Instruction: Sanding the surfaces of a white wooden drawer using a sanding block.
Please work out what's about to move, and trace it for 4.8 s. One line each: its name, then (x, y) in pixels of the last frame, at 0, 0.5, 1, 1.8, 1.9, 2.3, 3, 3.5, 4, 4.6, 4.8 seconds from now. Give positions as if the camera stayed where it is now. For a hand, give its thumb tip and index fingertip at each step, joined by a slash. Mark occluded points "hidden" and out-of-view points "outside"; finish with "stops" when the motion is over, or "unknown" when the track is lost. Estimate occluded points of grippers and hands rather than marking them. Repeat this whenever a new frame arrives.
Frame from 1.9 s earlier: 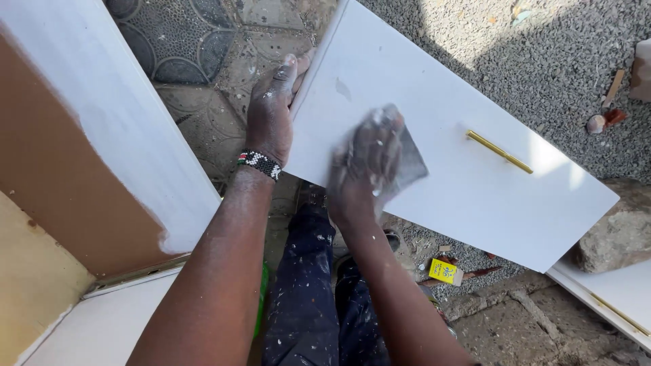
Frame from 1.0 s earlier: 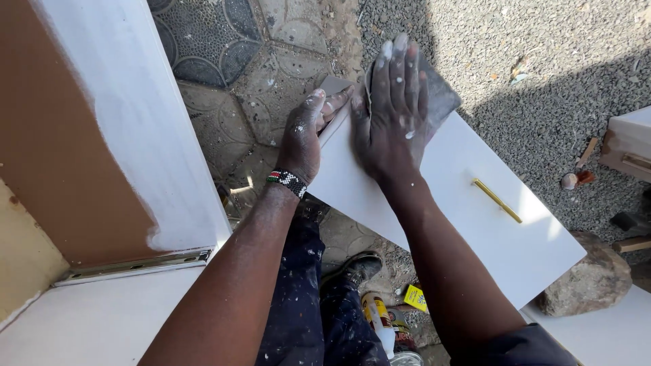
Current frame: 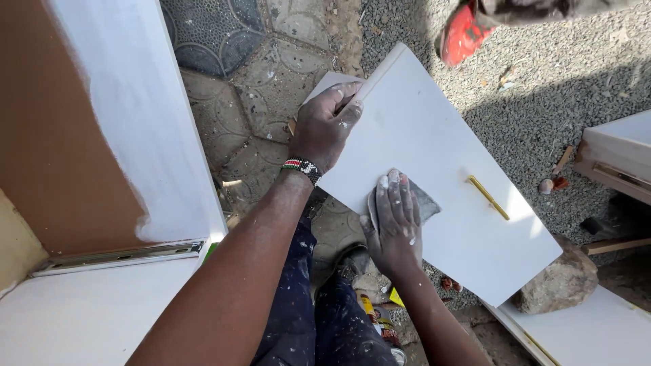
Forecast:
folded grey sandpaper: (409, 205) (390, 171) (388, 158) (388, 168) (380, 131) (391, 126) (418, 125) (379, 123) (426, 179) (391, 154) (371, 143)
white drawer with gold handle: (439, 181) (444, 189) (432, 188) (427, 186) (431, 188) (437, 190) (443, 192) (443, 193) (437, 185) stops
left hand: (359, 101)/(361, 88) (341, 88)/(353, 93) (337, 83)/(351, 97) (330, 79)/(348, 89) (329, 86)/(348, 92) (332, 84)/(350, 95) (314, 89)/(341, 89) (324, 87)/(344, 89) stops
right hand: (360, 214)/(376, 182) (353, 169)/(380, 136) (348, 156)/(373, 120) (346, 171)/(372, 126) (335, 156)/(347, 99) (338, 140)/(368, 97) (380, 113)/(409, 92) (341, 134)/(379, 96) (391, 152)/(435, 146) (349, 160)/(371, 126) (330, 154)/(357, 119)

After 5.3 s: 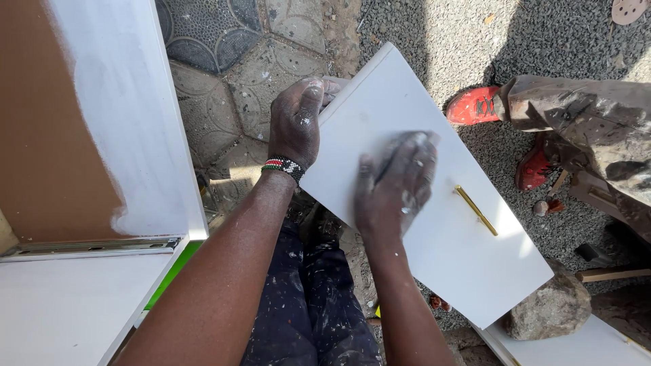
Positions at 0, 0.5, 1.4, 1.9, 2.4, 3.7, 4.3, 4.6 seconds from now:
folded grey sandpaper: (401, 168) (427, 178) (378, 122) (368, 136) hidden (450, 127) (565, 274) (519, 274)
white drawer with gold handle: (431, 193) (435, 191) (456, 199) (454, 197) (459, 193) (450, 183) (465, 203) (461, 212)
left hand: (315, 86)/(337, 88) (307, 85)/(330, 85) (304, 82)/(328, 85) (300, 75)/(329, 83) (331, 74)/(335, 81) (431, 184)/(439, 134) (435, 189)/(444, 145) (433, 192)/(446, 153)
right hand: (357, 156)/(403, 134) (392, 140)/(438, 132) (358, 105)/(404, 91) (323, 138)/(357, 106) (355, 163)/(363, 129) (444, 152)/(454, 131) (563, 279)/(571, 260) (496, 261)/(528, 260)

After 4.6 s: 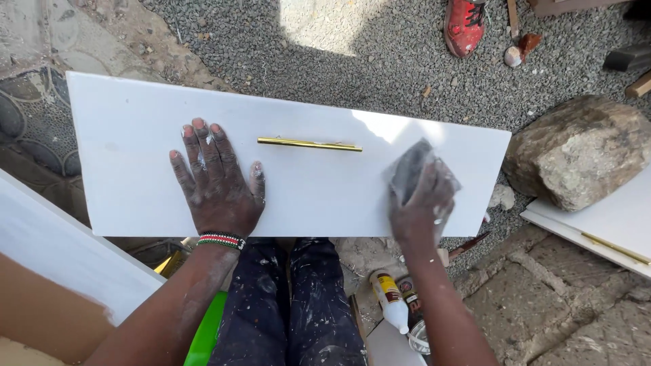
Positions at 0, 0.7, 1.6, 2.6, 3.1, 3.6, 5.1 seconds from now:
folded grey sandpaper: (422, 178) (378, 186) (286, 199) (377, 268) (441, 289) (498, 285) (510, 164)
white drawer with gold handle: (295, 165) (282, 172) (344, 182) (299, 209) (432, 194) (507, 182) (460, 104)
left hand: (257, 164)/(215, 129) (284, 190)/(291, 156) (297, 140)/(302, 131) (310, 223)/(295, 208) (408, 195)/(396, 183) (445, 147)/(447, 124) (443, 94)/(426, 84)
right hand: (392, 180)/(424, 158) (353, 191)/(372, 159) (238, 219)/(249, 184) (394, 263)/(379, 256) (470, 287)/(444, 285) (514, 285)/(482, 283) (513, 161)/(492, 167)

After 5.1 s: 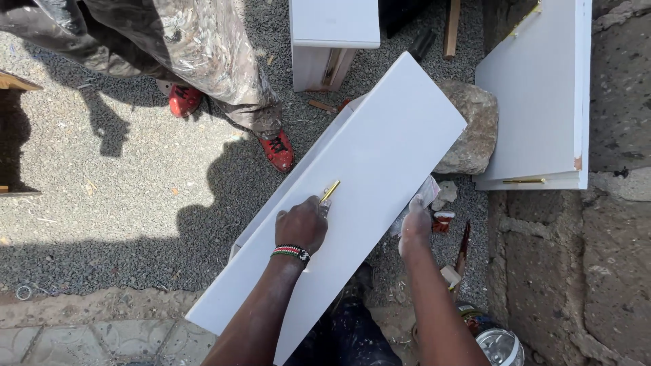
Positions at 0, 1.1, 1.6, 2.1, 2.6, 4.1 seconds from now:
folded grey sandpaper: (421, 198) (369, 150) (347, 126) (334, 149) (318, 165) (277, 350)
white drawer with gold handle: (336, 208) (377, 155) (330, 262) stops
white drawer with gold handle: (332, 30) (332, 30) (332, 30) (281, 50) (283, 107) (202, 325)
left hand: (322, 211)/(318, 208) (322, 141)/(310, 138) (308, 70)/(312, 80) (247, 103)/(260, 115) (253, 194)/(224, 207) (218, 348)/(202, 355)
right hand: (415, 199)/(418, 205) (368, 164)/(370, 152) (347, 134)/(351, 126) (335, 155)/(339, 146) (323, 161)/(333, 162) (279, 340)/(279, 330)

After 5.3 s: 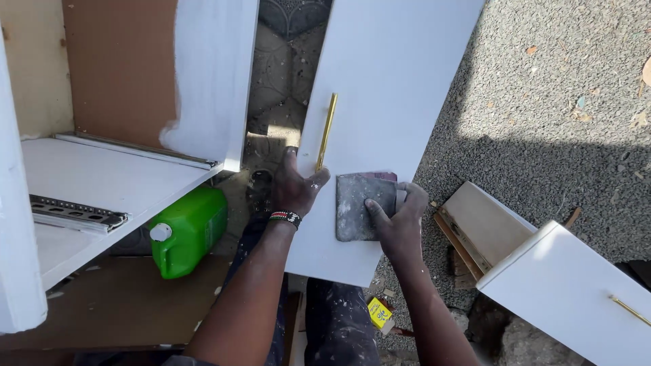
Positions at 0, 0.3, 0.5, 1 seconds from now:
folded grey sandpaper: (365, 206) (384, 210) (365, 238) (354, 238)
white drawer with gold handle: (381, 122) (383, 127) (380, 133) (375, 137)
left hand: (329, 169)/(304, 154) (313, 150)/(311, 168) (310, 161)/(307, 177) (302, 166)/(304, 183)
right hand: (366, 200)/(399, 186) (344, 223)/(357, 194) (345, 243)/(344, 219) (341, 249)/(336, 223)

